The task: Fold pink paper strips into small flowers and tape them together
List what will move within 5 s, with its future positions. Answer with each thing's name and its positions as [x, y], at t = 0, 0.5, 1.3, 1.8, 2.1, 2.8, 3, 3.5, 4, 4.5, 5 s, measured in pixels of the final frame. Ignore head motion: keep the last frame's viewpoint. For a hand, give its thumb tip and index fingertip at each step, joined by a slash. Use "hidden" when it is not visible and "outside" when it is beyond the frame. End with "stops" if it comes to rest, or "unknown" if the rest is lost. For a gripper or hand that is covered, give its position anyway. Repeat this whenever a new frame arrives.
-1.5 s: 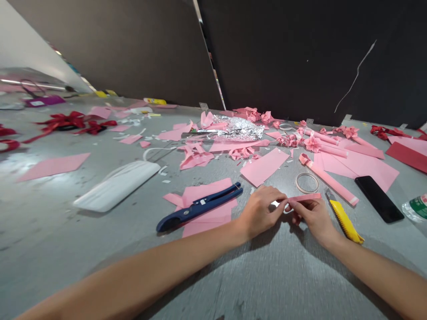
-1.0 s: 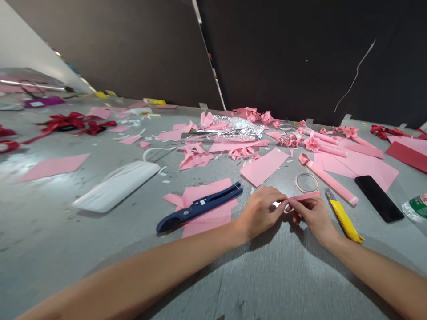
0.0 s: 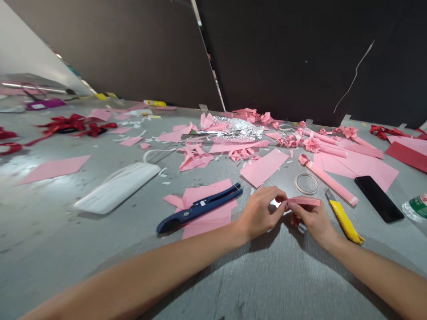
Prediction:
left hand: [285, 201]/[286, 205] [286, 201]/[289, 203] [284, 201]/[289, 204] [284, 200]/[287, 204] [284, 200]/[289, 203] [285, 202]/[287, 204] [284, 202]/[288, 204] [287, 203]/[293, 198] stops

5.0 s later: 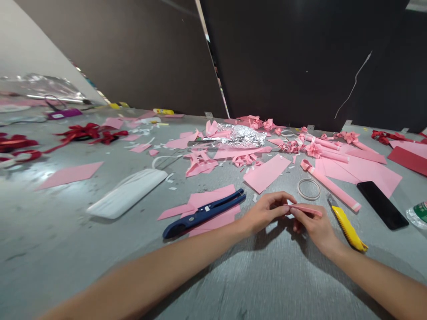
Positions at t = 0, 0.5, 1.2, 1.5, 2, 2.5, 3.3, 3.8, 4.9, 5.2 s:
folded pink paper strip: [306, 209] [305, 210] [306, 210] [305, 210] [306, 209] [306, 210] [306, 209] [305, 209] [305, 204] [301, 220]
left hand: [294, 209]/[295, 207] [293, 211]/[295, 206] [293, 209]/[296, 201] [293, 208]/[296, 203] [293, 210]/[296, 203] [293, 209]/[295, 203] [294, 209]/[296, 201] [294, 209]/[296, 202] [295, 203]/[292, 205] [291, 218]/[291, 222]
right hand: [288, 207]/[287, 221] [288, 208]/[283, 215] [289, 207]/[283, 214] [289, 207]/[283, 215] [289, 208]/[284, 217] [288, 207]/[283, 216] [288, 208]/[283, 214] [288, 207]/[283, 216] [299, 204]/[292, 206] [291, 228]/[294, 235]

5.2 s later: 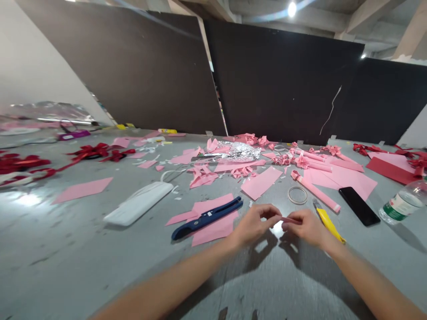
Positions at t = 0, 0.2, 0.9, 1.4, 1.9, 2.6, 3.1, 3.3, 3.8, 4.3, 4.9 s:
folded pink paper strip: [289, 220] [284, 232] [287, 244] [285, 246] [284, 246] [283, 247] [289, 248] [289, 249] stops
left hand: [281, 218]/[281, 222] [281, 230]/[280, 234] [275, 228]/[277, 231] [276, 229]/[278, 232] [278, 229]/[278, 234] [276, 228]/[277, 235] [275, 231]/[279, 236] [276, 230]/[279, 235] [275, 232]/[276, 238] stops
right hand: [280, 227]/[284, 234] [275, 242]/[277, 246] [277, 229]/[273, 246] [277, 233]/[284, 256] [277, 235]/[285, 259] [276, 233]/[281, 257] [276, 233]/[281, 253] [276, 233]/[281, 255] [277, 234]/[284, 255] [275, 235]/[281, 254] [275, 237]/[284, 256]

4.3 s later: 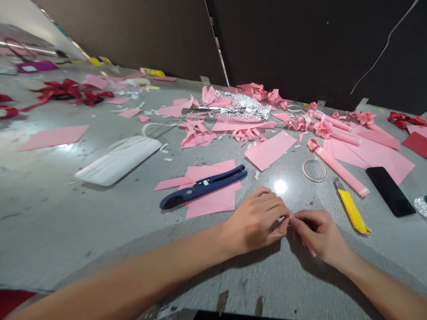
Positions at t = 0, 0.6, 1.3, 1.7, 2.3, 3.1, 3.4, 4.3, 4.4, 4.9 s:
folded pink paper strip: [304, 239] [303, 239] [304, 240] [302, 238] [292, 218] [299, 225] [306, 225] [308, 226] [309, 226] [302, 223]
left hand: [288, 214]/[288, 221] [288, 215]/[286, 222] [285, 216]/[288, 221] [288, 212]/[290, 219] [287, 213]/[288, 220] [281, 209]/[281, 216] [278, 193]/[268, 211] [269, 204]/[271, 217] [268, 207]/[269, 220] [297, 221]/[294, 227]
right hand: [288, 218]/[292, 237] [288, 219]/[297, 241] [287, 219]/[295, 241] [288, 217]/[294, 241] [290, 222]/[284, 230] [289, 213]/[288, 230] [292, 208]/[290, 222] [293, 209]/[289, 223] [293, 210]/[289, 222] [298, 211]/[293, 230]

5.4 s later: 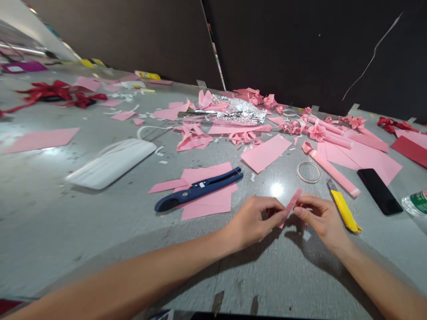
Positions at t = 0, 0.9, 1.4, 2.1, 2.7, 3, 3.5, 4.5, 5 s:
folded pink paper strip: [290, 208] [283, 242] stops
thin white tape roll: [308, 172] [287, 199] [286, 198] [288, 200] [288, 202] [289, 201] [290, 199] [289, 208] [288, 202]
left hand: [288, 212]/[283, 227] [285, 211]/[286, 209] [284, 209]/[281, 208] [288, 214]/[280, 209] [284, 212]/[287, 214] [287, 211]/[279, 209] [277, 198]/[282, 201] [281, 195]/[268, 209] [284, 208]/[279, 213]
right hand: [293, 206]/[289, 209] [293, 212]/[290, 216] [299, 212]/[288, 214] [297, 216]/[285, 218] [297, 217]/[289, 220] [302, 215]/[291, 218] [305, 210]/[297, 213] [301, 216]/[292, 219] [298, 216]/[286, 217]

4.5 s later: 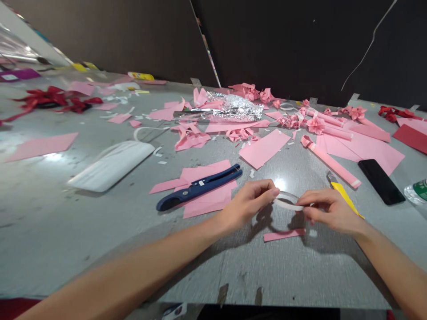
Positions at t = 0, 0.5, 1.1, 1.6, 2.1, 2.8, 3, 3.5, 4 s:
thin white tape roll: [288, 201] [287, 196] [289, 200] [289, 199] [286, 196] [288, 188] [292, 187] [297, 185] [301, 179]
left hand: [280, 189]/[267, 204] [284, 202]/[279, 207] [276, 192]/[271, 204] [277, 193]/[269, 204] [276, 189]/[270, 199] [284, 198]/[288, 200] [284, 201]/[289, 203] [285, 194]/[285, 197] [269, 174]/[266, 170]
right hand: [301, 209]/[292, 212] [298, 209]/[287, 211] [302, 208]/[295, 209] [303, 209]/[295, 213] [303, 206]/[291, 203] [287, 200]/[284, 205] [289, 201]/[285, 209] [289, 200]/[288, 208] [296, 192]/[291, 196]

